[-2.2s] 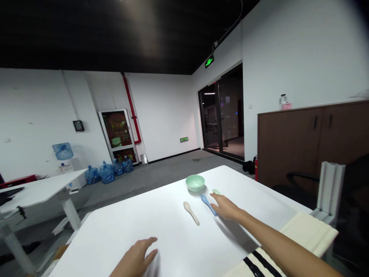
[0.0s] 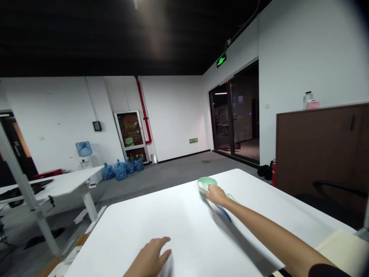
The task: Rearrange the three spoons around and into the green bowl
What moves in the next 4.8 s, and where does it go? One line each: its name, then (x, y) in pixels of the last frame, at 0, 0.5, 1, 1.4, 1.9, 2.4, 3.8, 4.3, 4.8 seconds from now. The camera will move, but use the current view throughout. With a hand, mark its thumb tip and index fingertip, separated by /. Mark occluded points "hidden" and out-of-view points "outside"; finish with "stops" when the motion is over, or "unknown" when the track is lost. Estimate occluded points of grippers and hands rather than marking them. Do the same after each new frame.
beige spoon: (204, 189) (206, 189) (208, 189) (211, 189) (211, 189) (211, 189) (207, 189) (207, 188) (212, 189)

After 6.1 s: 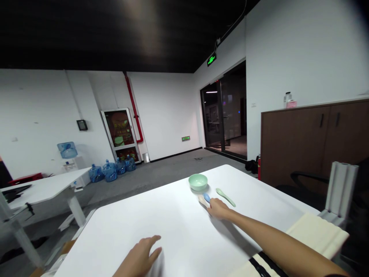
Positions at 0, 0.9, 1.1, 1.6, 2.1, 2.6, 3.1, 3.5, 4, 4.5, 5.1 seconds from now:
blue spoon: (209, 200) (209, 200) (209, 200) (209, 200) (211, 203) (211, 199) (193, 204) (192, 209) (193, 211) stops
right hand: (209, 210)/(212, 211) (209, 209)/(212, 210) (210, 210)/(212, 210) (211, 213)/(213, 212) (215, 205)/(217, 205) (215, 204)/(216, 205) (197, 210)/(199, 212) (196, 214)/(198, 215) (196, 216)/(198, 215) (194, 214)/(198, 213) (204, 202)/(203, 195)

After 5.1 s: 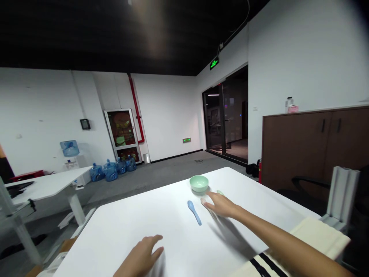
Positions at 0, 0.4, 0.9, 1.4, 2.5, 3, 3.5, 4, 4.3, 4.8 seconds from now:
right hand: (205, 203)/(205, 196) (211, 207)/(210, 194) (212, 207)/(211, 195) (212, 207)/(211, 196) (212, 208)/(212, 199) (212, 208)/(212, 201) (213, 209)/(212, 202) (212, 208)/(212, 201) (212, 208)/(212, 201) (210, 205)/(213, 203)

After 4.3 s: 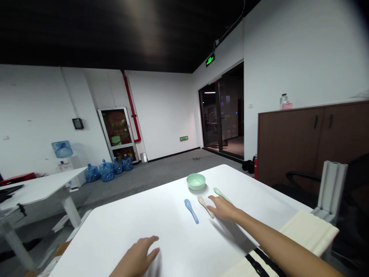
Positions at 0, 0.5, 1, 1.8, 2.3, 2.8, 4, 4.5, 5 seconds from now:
beige spoon: (205, 206) (205, 206) (202, 205) (200, 191) (195, 179) (194, 184) stops
right hand: (208, 206)/(208, 199) (206, 203)/(209, 201) (207, 212)/(207, 209) (203, 199)/(205, 199) (197, 185)/(197, 183) (194, 185)/(197, 184) (205, 204)/(204, 195) (197, 181)/(201, 182) (193, 184)/(198, 181)

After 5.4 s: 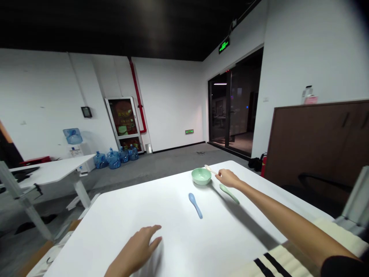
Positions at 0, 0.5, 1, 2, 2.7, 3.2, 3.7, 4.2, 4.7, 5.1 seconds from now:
beige spoon: (212, 171) (234, 186) (237, 190) (244, 193) stops
light green spoon: (229, 193) (229, 193) (229, 193) (217, 197) (217, 198) (218, 201) stops
right hand: (215, 175)/(219, 178) (237, 191)/(238, 192) (240, 195)/(241, 194) (220, 202)/(224, 202) (218, 203)/(224, 204) (212, 190)/(213, 182) (214, 203)/(212, 188) (213, 203)/(212, 190) (221, 183)/(224, 181) (234, 187)/(240, 190)

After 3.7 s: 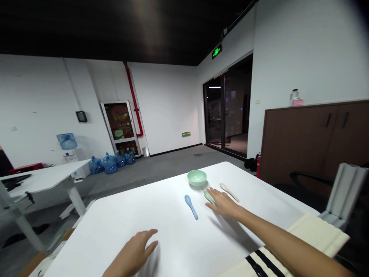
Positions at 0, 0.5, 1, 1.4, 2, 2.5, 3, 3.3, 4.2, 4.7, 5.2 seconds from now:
beige spoon: (229, 192) (229, 192) (229, 192) (229, 192) (229, 190) (219, 181) (199, 177) (197, 180) stops
right hand: (207, 204)/(206, 189) (207, 204)/(206, 191) (215, 184)/(217, 182) (227, 188)/(233, 191) (234, 199)/(235, 195) (224, 187)/(227, 189) (204, 179)/(207, 181) (202, 181)/(204, 182) (203, 177)/(208, 180) (210, 198)/(211, 187) (211, 199)/(212, 188)

